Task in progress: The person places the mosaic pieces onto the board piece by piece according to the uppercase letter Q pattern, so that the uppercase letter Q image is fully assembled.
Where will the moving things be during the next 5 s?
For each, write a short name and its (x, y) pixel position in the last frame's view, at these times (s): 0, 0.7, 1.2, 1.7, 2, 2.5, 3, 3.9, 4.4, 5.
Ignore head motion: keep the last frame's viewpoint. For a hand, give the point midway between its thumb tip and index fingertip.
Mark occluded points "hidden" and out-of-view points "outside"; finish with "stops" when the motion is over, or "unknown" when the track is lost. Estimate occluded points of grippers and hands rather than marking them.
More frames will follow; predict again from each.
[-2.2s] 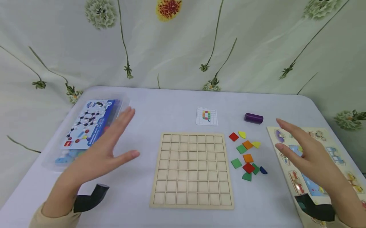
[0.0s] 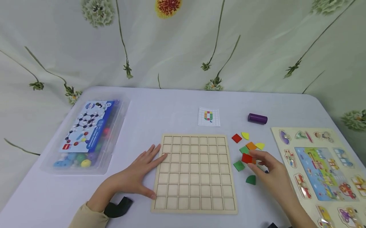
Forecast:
red square tile: (247, 158) (204, 167) (198, 174) stops
right hand: (240, 157) (198, 166) (192, 175) (191, 177) (191, 177) (218, 155) (249, 152) (248, 170) (249, 167) (249, 165)

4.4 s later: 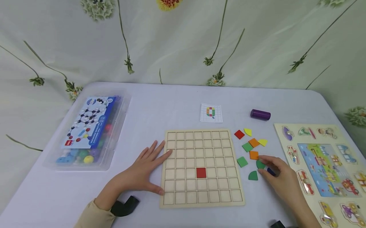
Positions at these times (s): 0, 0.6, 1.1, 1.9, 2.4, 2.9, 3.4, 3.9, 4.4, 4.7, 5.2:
green quarter-circle tile: (260, 165) (259, 165) (236, 157) (210, 171) stops
right hand: (252, 163) (252, 162) (231, 153) (203, 165) (202, 166) (204, 164) (239, 152) (244, 153) (245, 154) (241, 148) (239, 144)

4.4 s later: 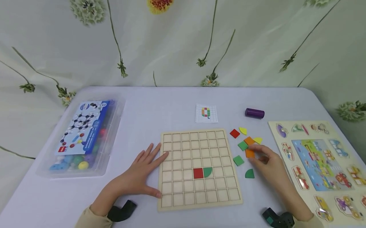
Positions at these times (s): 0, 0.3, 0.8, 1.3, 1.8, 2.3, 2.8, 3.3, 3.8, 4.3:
green square tile: (243, 146) (243, 146) (242, 146) (239, 142) (209, 153) (206, 161) stops
right hand: (241, 153) (237, 147) (235, 143) (232, 141) (202, 153) (199, 162) (199, 162) (222, 146) (231, 158) (230, 160)

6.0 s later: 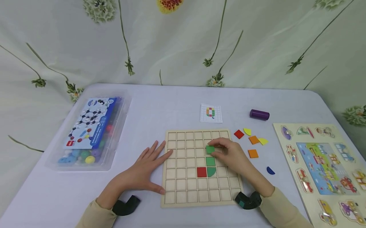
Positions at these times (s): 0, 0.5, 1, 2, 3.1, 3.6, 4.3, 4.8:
yellow quarter-circle tile: (264, 141) (264, 141) (263, 141) (262, 142) (248, 130) (210, 141) (208, 142) (207, 143)
right hand: (202, 149) (201, 151) (227, 136) (253, 139) (241, 127) (201, 139) (198, 141) (198, 141)

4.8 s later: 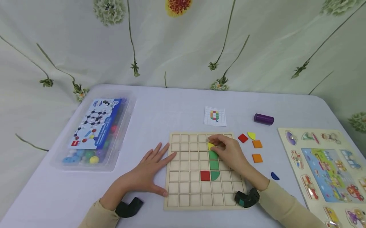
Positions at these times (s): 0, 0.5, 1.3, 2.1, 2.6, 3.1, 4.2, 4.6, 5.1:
red square tile: (242, 138) (242, 138) (242, 138) (241, 137) (215, 132) (202, 145) stops
right hand: (202, 144) (226, 127) (250, 140) (233, 135) (209, 130) (192, 143) (248, 129) (244, 133) (238, 133)

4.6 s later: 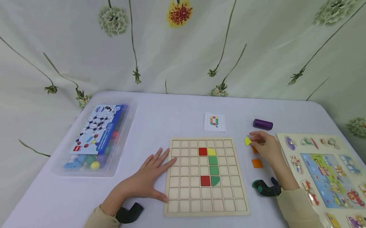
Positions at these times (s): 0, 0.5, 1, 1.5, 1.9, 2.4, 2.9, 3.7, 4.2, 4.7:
yellow quarter-circle tile: (248, 141) (247, 141) (240, 136) (195, 147) (194, 148) (193, 150) stops
right hand: (243, 137) (237, 138) (231, 132) (185, 144) (182, 148) (184, 148) (185, 149) stops

